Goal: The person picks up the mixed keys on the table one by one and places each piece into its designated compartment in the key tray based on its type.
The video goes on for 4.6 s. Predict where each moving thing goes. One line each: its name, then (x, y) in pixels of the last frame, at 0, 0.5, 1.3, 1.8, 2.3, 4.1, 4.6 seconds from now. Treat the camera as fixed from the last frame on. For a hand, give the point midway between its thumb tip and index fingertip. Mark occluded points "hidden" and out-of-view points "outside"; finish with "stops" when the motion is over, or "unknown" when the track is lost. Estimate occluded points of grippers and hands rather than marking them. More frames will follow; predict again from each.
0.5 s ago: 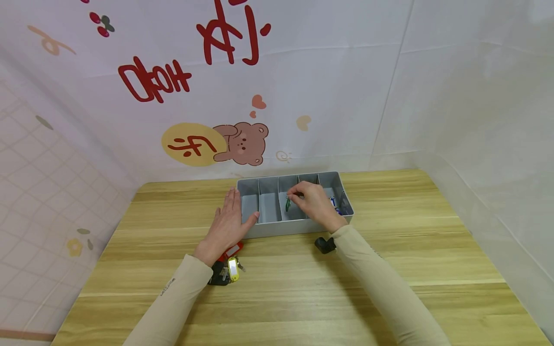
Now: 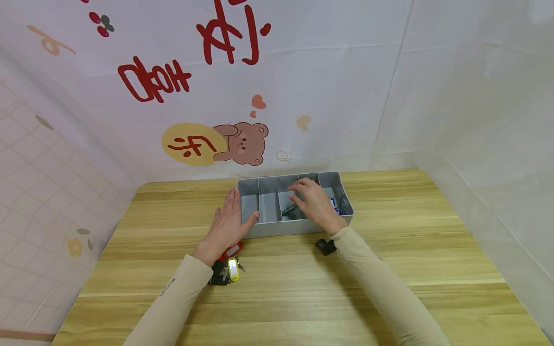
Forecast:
right hand: (289, 195) (316, 182) (339, 198) stops

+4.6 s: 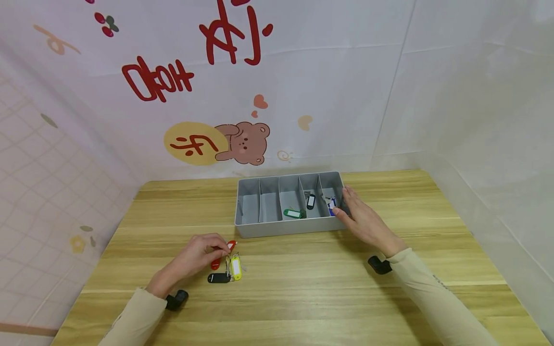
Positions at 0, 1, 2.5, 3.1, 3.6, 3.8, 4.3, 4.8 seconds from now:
key with red tag: (231, 247) (238, 249) (271, 207) (267, 206) (271, 213) stops
left hand: (228, 256) (237, 245) (273, 199) (269, 196) (268, 198) (268, 194) (251, 202) (225, 218)

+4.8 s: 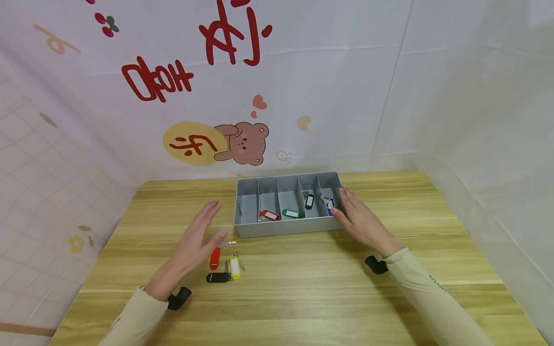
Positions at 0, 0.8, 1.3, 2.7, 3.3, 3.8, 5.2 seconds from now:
key with red tag: (215, 259) (215, 259) (215, 259) (214, 260) (208, 257) (207, 258) (236, 235)
left hand: (224, 218) (207, 228) (213, 236) (217, 249) (216, 249) (214, 248) (234, 229)

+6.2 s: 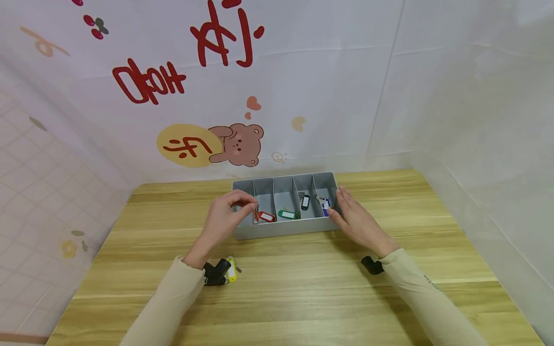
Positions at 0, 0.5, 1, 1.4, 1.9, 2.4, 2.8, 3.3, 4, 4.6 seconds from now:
left hand: (256, 205) (263, 201) (265, 202) (265, 202) (264, 202) (260, 198) (249, 203) (243, 223) (232, 246) (234, 255)

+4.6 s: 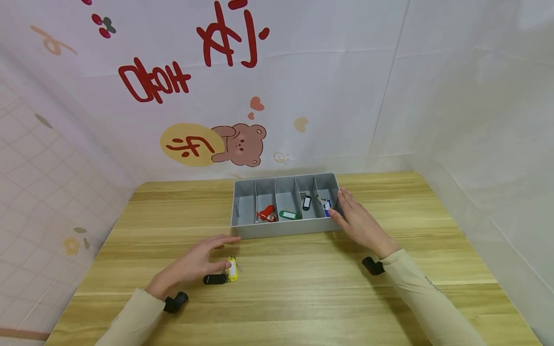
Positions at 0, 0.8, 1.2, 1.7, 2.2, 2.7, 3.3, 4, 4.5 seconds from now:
key with yellow tag: (232, 269) (232, 269) (232, 269) (233, 270) (232, 270) (231, 270) (227, 257) (234, 247) (240, 228)
left hand: (236, 254) (235, 260) (235, 260) (233, 262) (233, 260) (230, 258) (228, 254) (232, 242) (236, 224)

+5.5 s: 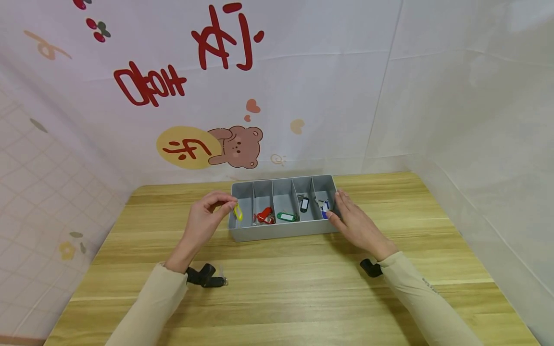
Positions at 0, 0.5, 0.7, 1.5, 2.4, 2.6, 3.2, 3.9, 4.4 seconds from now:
key with yellow tag: (238, 211) (241, 207) (243, 210) (246, 214) (244, 222) stops
left hand: (235, 204) (240, 199) (242, 201) (246, 207) (235, 212) (232, 221) (226, 247) (230, 269) (233, 280)

